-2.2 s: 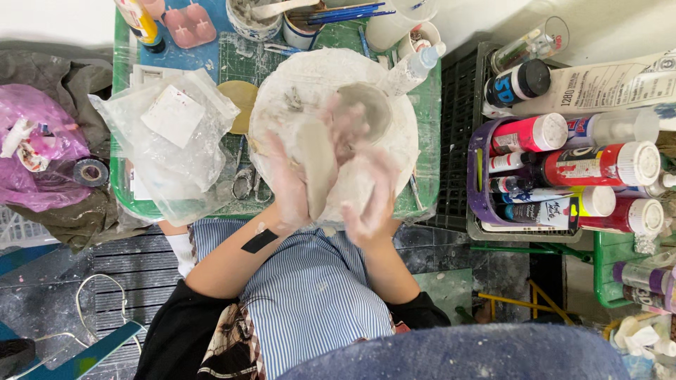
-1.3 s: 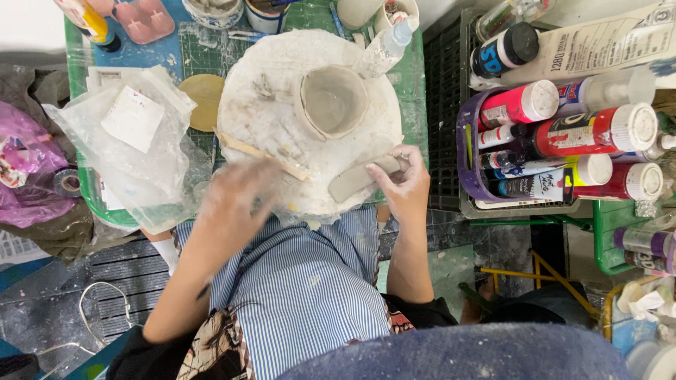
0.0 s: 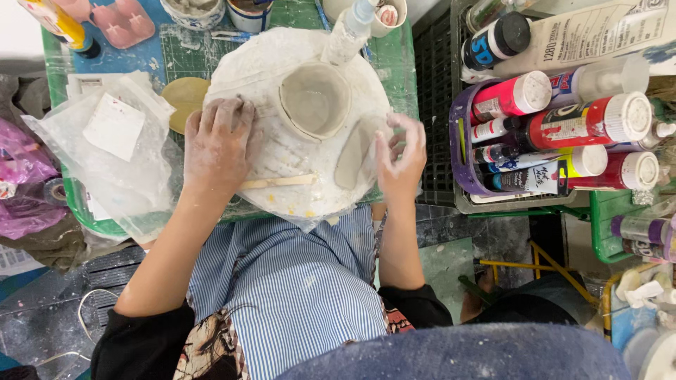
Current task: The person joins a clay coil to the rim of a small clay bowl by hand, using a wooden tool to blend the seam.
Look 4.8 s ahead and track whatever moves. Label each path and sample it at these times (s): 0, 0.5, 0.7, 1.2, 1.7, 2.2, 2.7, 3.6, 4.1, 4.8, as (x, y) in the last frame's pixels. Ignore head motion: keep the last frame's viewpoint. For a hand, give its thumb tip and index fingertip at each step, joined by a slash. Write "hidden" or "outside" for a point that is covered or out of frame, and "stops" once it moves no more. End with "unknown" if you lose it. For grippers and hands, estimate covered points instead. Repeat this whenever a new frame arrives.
small clear spray bottle with blue top: (349, 34) (348, 30) (360, 28) (367, 184) (369, 177) (374, 174) (364, 172) (392, 159) (392, 168) (377, 190)
wooden modelling tool: (272, 183) (272, 183) (280, 186) (250, 127) (209, 85) (284, 65) stops
left hand: (258, 131)/(251, 107) (274, 201)/(270, 173) (263, 198)/(260, 179) (236, 148)/(232, 130) (221, 113)/(208, 103) (249, 153)/(240, 123) (312, 194)/(314, 170) (342, 197)/(338, 164) (340, 205)/(336, 172) (322, 215)/(310, 174)
right hand: (379, 134)/(390, 118) (336, 40)/outside (364, 37)/outside (358, 195)/(350, 158) (364, 187)/(357, 151) (370, 190)/(361, 148) (370, 185)/(353, 155) (376, 160)/(401, 114) (375, 167)/(401, 123) (358, 190)/(381, 146)

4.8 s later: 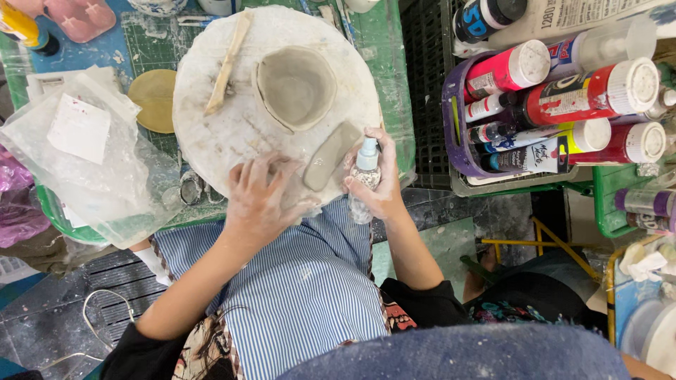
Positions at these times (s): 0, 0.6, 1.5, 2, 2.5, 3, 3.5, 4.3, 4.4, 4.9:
flat grey clay strip: (332, 155) (320, 166) (303, 170) (298, 169) (299, 168) (319, 161) (302, 172) (296, 174) (298, 174) (304, 173)
small clear spray bottle with blue top: (364, 179) (371, 170) (361, 182) (360, 186) (359, 188) (370, 184) (360, 192) (352, 201) stops
left hand: (311, 206)/(296, 164) (325, 204)/(309, 158) (308, 193)/(272, 157) (273, 210)/(267, 170) (286, 209)/(274, 168) (345, 200)/(324, 147) (300, 209)/(278, 165) (297, 219)/(285, 164) (303, 212)/(294, 163) (314, 229)/(287, 166)
right hand: (349, 179)/(370, 131) (356, 166)/(382, 118) (344, 180)/(368, 132) (343, 185)/(365, 137) (345, 187)/(364, 138) (357, 182)/(378, 134) (346, 195)/(359, 143) (335, 206)/(342, 155) stops

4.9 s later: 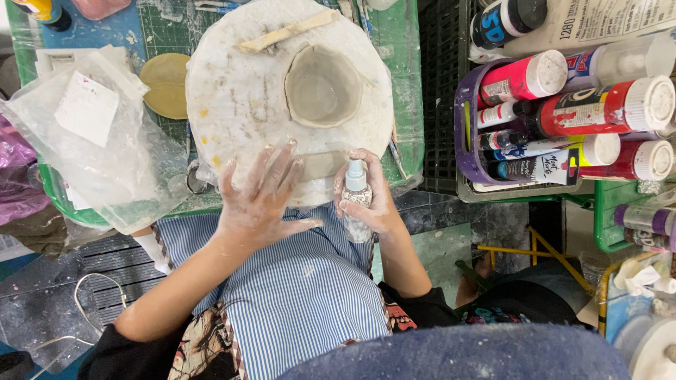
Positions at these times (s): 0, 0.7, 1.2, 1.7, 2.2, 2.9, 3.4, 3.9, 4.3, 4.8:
flat grey clay strip: (315, 167) (312, 167) (312, 165) (307, 167) (282, 165) (278, 161) (264, 155) (262, 155) (259, 156) (230, 113)
small clear spray bottle with blue top: (357, 199) (356, 198) (359, 197) (392, 163) (380, 175) (372, 185) (369, 188) stops
left hand: (319, 224)/(296, 159) (319, 223)/(289, 152) (304, 224)/(280, 156) (312, 209)/(284, 144) (321, 208)/(298, 155) (298, 206)/(279, 156) (248, 176)/(241, 171) (281, 203)/(243, 152) (293, 229)/(260, 166) (305, 252)/(298, 190)
right hand: (341, 204)/(352, 153) (338, 201)/(354, 152) (341, 199)/(357, 150) (387, 157)/(410, 109) (372, 168)/(389, 118) (362, 179)/(376, 129) (360, 181)/(374, 129) (358, 183)/(375, 131) stops

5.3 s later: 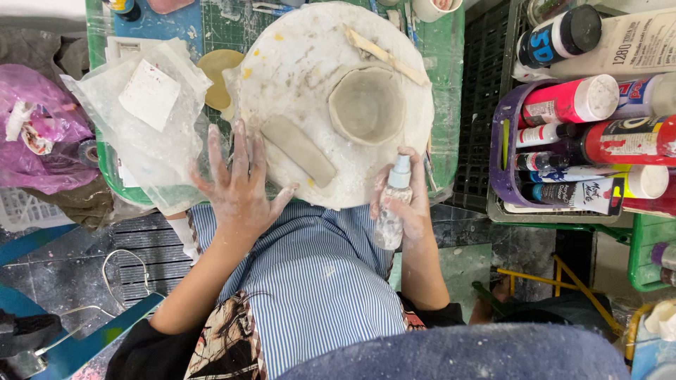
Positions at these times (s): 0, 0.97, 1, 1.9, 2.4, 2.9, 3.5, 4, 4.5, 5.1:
small clear spray bottle with blue top: (394, 203) (388, 201) (386, 204) (382, 209) (383, 209) (388, 211) (397, 203) (394, 204) (461, 161) (443, 79)
left hand: (293, 186)/(255, 139) (287, 136)/(255, 88) (288, 135)/(255, 86) (289, 178)/(275, 139) (285, 157)/(232, 102) (289, 126)/(228, 75) (272, 143)/(234, 97) (247, 104)/(260, 71) (247, 128)/(240, 88) (268, 149)/(268, 114)
right hand: (385, 198)/(401, 149) (381, 196)/(384, 145) (378, 199)/(379, 148) (378, 203)/(389, 154) (380, 202)/(392, 153) (378, 204)/(388, 154) (385, 196)/(399, 149) (382, 198)/(396, 149) (463, 146)/(525, 128) (433, 115)/(499, 88)

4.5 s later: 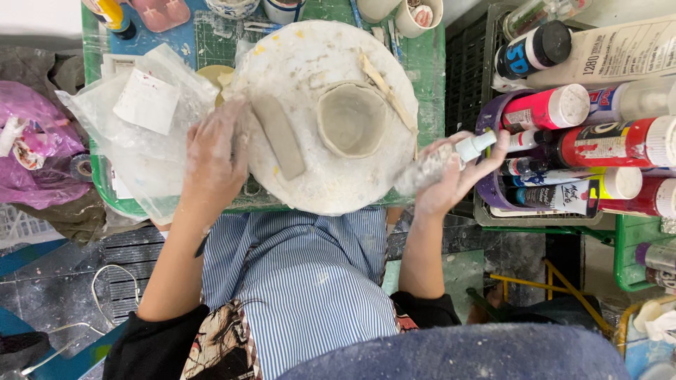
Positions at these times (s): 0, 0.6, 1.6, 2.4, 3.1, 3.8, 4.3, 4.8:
small clear spray bottle with blue top: (441, 163) (418, 67) stops
wooden modelling tool: (388, 92) (388, 92) (412, 52) (367, 179) (377, 191) (327, 186) (317, 195) (315, 198)
left hand: (242, 138)/(235, 100) (263, 158)/(262, 124) (260, 153)/(264, 114) (312, 191)/(330, 168) (300, 82)/(294, 58) (271, 101)/(276, 82) (258, 146)/(259, 115) (260, 152)/(262, 118)
right hand: (450, 152)/(507, 135) (420, 123)/(482, 98) (456, 59)/(451, 64) (440, 177)/(431, 169) (429, 186)/(418, 181) (371, 193)/(365, 187) (355, 207)/(351, 197) (349, 212)/(348, 200)

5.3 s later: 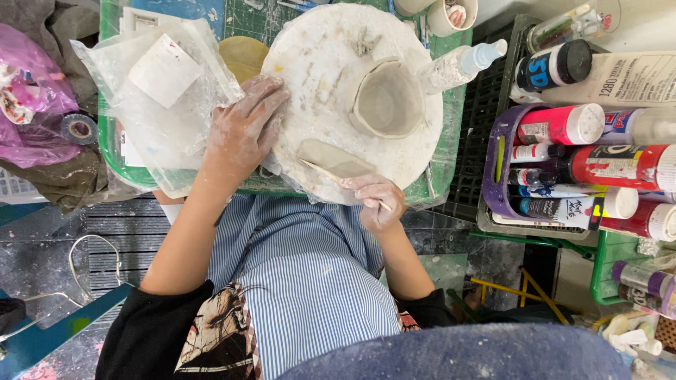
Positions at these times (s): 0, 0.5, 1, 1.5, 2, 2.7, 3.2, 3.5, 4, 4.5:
flat grey clay strip: (336, 161) (336, 161) (336, 161) (336, 161) (336, 161) (336, 161) (347, 158) (346, 156) (346, 182) (396, 190)
wooden modelling tool: (346, 184) (385, 182) (411, 175) (396, 180) (442, 171) (424, 144) stops
left hand: (277, 126)/(284, 92) (308, 172)/(310, 139) (303, 155)/(319, 136) (352, 172)/(354, 158) (313, 44)/(314, 39) (302, 78)/(315, 58) (318, 173)/(316, 133) (317, 178)/(313, 115) (322, 198)/(320, 161) (361, 193)/(381, 153)
right hand: (365, 195)/(364, 191) (437, 187)/(421, 185) (454, 186)/(438, 183) (440, 205)/(425, 197) (472, 169)/(465, 168) (403, 170)/(413, 163) (351, 182)/(370, 157) (353, 176)/(375, 155) (359, 200)/(380, 191) (387, 213)/(402, 172)

